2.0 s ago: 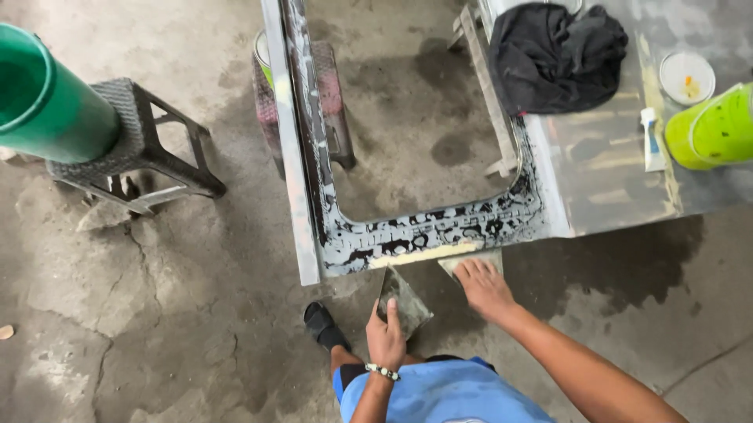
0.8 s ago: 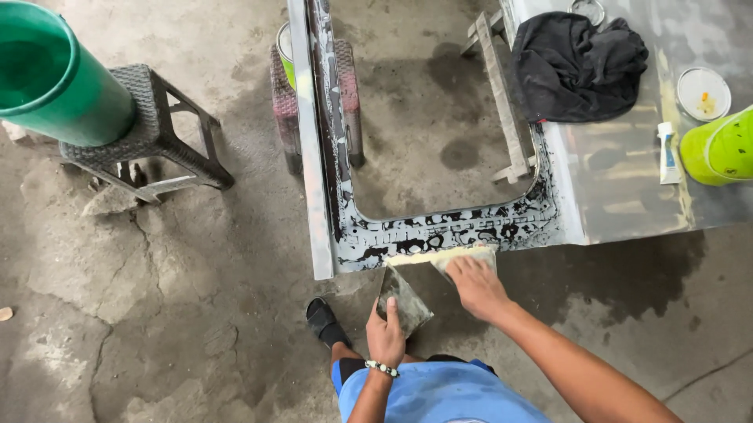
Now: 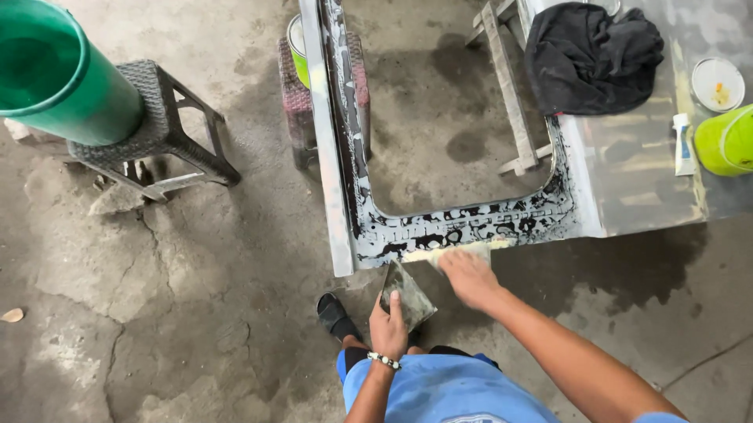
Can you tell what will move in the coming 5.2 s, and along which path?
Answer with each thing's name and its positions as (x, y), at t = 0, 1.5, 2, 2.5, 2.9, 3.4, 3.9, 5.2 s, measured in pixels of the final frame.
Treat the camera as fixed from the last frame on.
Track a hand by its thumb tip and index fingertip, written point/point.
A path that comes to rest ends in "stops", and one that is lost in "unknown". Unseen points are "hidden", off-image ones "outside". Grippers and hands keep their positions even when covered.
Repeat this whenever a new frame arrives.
metal putty scraper: (408, 298) (387, 300) (389, 307) (388, 308) (392, 307) (395, 306) stops
metal putty scraper: (464, 256) (459, 265) (446, 257) (448, 268) (452, 251) (450, 258) (452, 275) (472, 257)
left hand: (394, 292)/(394, 288) (375, 291)/(377, 286) (374, 301)/(377, 297) (373, 302)/(377, 298) (376, 301)/(379, 296) (377, 299)/(381, 296) (377, 300)/(376, 293) (382, 299)/(385, 293)
right hand: (455, 275)/(445, 266) (446, 284)/(441, 270) (431, 275)/(429, 264) (438, 292)/(431, 280) (447, 264)/(435, 255) (441, 273)/(433, 262) (443, 290)/(437, 277) (457, 278)/(453, 265)

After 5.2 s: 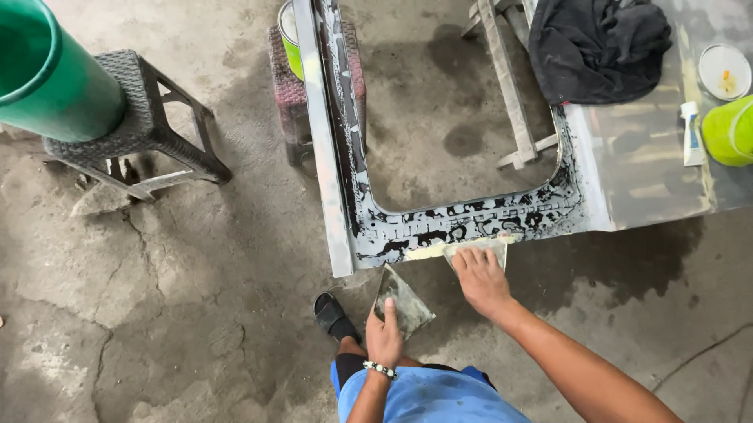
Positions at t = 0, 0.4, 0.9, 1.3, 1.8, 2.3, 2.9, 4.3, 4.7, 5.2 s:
metal putty scraper: (405, 304) (406, 303) (402, 302) (398, 302) (399, 305) (396, 311) (393, 338) outside outside outside
metal putty scraper: (478, 254) (461, 266) (454, 289) (449, 272) (452, 252) (464, 248) (443, 345) (464, 416) (467, 405) outside
left hand: (389, 300)/(391, 294) (392, 298)/(391, 292) (386, 298)/(388, 296) (383, 299)/(382, 292) (383, 303)/(385, 294) (380, 308)/(382, 304) (369, 339)/(370, 322) outside outside outside
right hand: (464, 275)/(459, 262) (455, 281)/(447, 265) (440, 303)/(433, 293) (439, 283)/(430, 270) (440, 273)/(432, 264) (455, 263)/(446, 257) (456, 351)/(454, 337) (491, 422)/(485, 407) (505, 398)/(500, 404) outside

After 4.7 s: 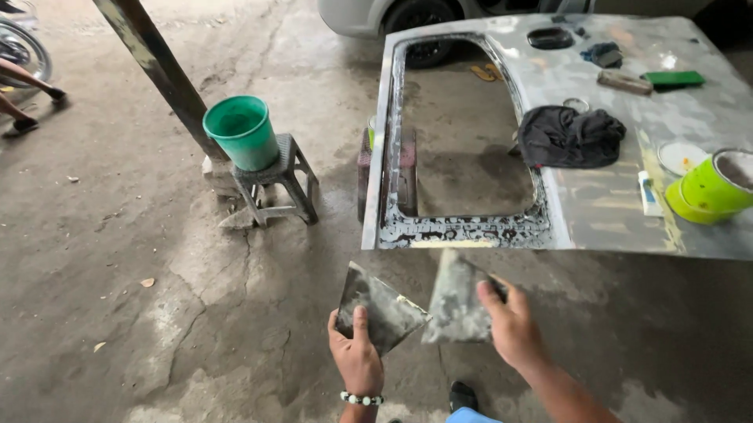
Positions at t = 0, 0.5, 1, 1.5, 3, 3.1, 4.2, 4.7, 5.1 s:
metal putty scraper: (379, 310) (358, 308) (362, 318) (372, 326) (340, 322) (339, 323) (393, 353) (404, 353) (385, 317)
metal putty scraper: (459, 302) (439, 374) (459, 282) (433, 313) (411, 335) (412, 334) (396, 290) (410, 297) (450, 334)
left hand: (357, 311)/(351, 305) (332, 312)/(319, 308) (335, 312)/(350, 307) (356, 314)/(372, 336) (300, 320)/(312, 317) (302, 320)/(313, 318) (368, 338)/(370, 340) (382, 328)/(401, 332) (359, 304)/(376, 306)
right hand: (483, 294)/(484, 311) (440, 352)/(441, 351) (488, 267)/(483, 279) (440, 310)/(455, 314) (417, 368)/(393, 350) (414, 368)/(392, 350) (403, 301)/(397, 294) (412, 268)/(402, 290) (453, 329)/(459, 324)

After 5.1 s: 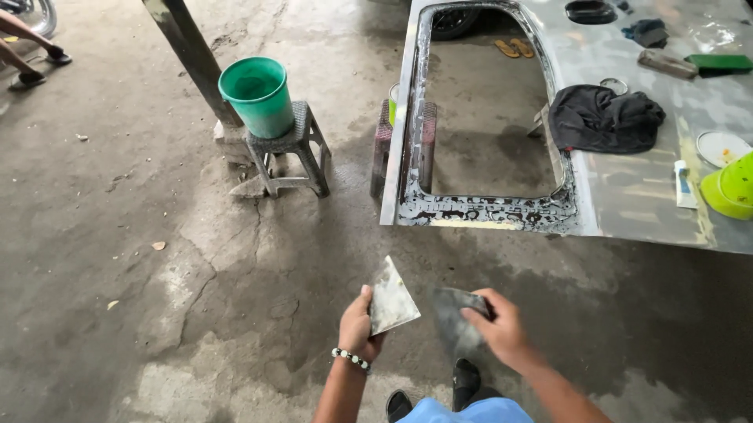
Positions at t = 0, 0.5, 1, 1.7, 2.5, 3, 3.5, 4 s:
metal putty scraper: (391, 301) (435, 315) (450, 289) (480, 278) (481, 267) (479, 272) (439, 277) (404, 281)
metal putty scraper: (459, 320) (461, 237) (560, 248) (498, 281) (497, 264) (491, 268) (484, 282) (475, 298)
left hand: (365, 288)/(382, 289) (408, 292)/(409, 298) (427, 287)/(431, 291) (490, 287)/(484, 278) (494, 292)/(487, 268) (488, 296)/(486, 269) (484, 296)/(472, 270) (404, 270)/(418, 258)
right hand: (462, 316)/(468, 310) (477, 251)/(471, 243) (587, 233)/(572, 230) (510, 287)/(501, 269) (506, 271)/(494, 243) (497, 272)/(486, 249) (489, 267)/(478, 245) (502, 314)/(487, 307)

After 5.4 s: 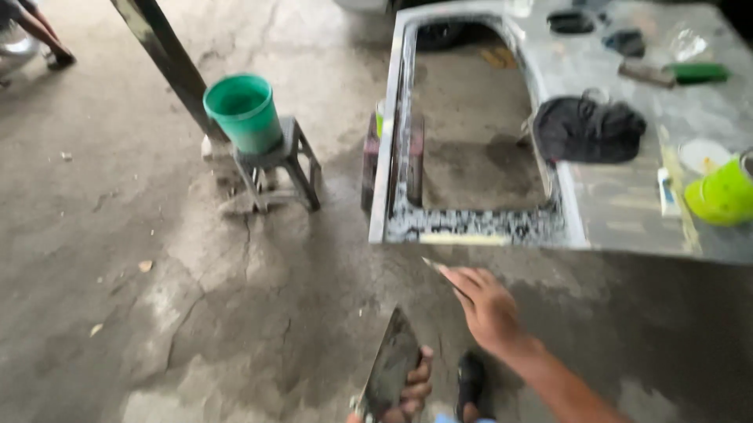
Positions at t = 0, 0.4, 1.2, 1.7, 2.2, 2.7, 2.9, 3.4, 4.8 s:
metal putty scraper: (392, 364) (402, 385) (401, 356) (381, 307) (394, 325) (390, 329) (401, 339) (391, 327) (387, 351)
metal putty scraper: (440, 269) (397, 339) (458, 344) (465, 315) (421, 288) (422, 303) (417, 300) (433, 347) (447, 300)
left hand: (399, 348)/(426, 355) (409, 341)/(414, 349) (401, 314)/(407, 341) (350, 287)/(352, 300) (365, 299)/(367, 308) (361, 309)/(359, 315) (372, 316)/(369, 322) (372, 318)/(383, 321) (372, 352)/(368, 359)
right hand: (457, 291)/(447, 271) (420, 364)/(398, 361) (456, 309)/(459, 310) (480, 321)/(476, 311) (436, 311)/(417, 292) (441, 326)/(425, 307) (431, 320)/(417, 299) (425, 311)/(431, 320) (460, 293)/(461, 295)

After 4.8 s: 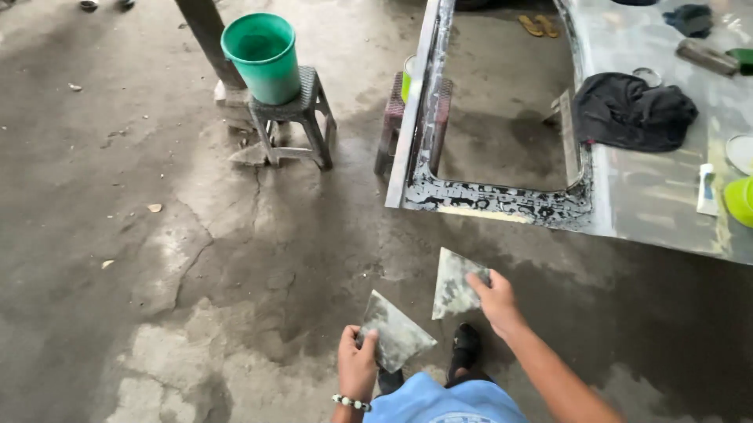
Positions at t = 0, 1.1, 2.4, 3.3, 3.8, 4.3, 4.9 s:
metal putty scraper: (394, 333) (386, 303) (391, 295) (435, 253) (448, 237) (423, 238) (385, 235)
metal putty scraper: (456, 284) (398, 307) (401, 288) (486, 260) (483, 254) (437, 268) (400, 239)
left hand: (378, 333)/(375, 339) (372, 302)/(380, 280) (371, 291)/(387, 270) (408, 246)/(411, 244) (452, 245)/(464, 253) (424, 241)/(441, 238) (381, 235)/(389, 240)
right hand: (470, 278)/(471, 281) (404, 315)/(395, 289) (407, 295)/(395, 265) (497, 272)/(486, 265) (499, 286)/(480, 271) (450, 282)/(432, 277) (430, 255)/(403, 241)

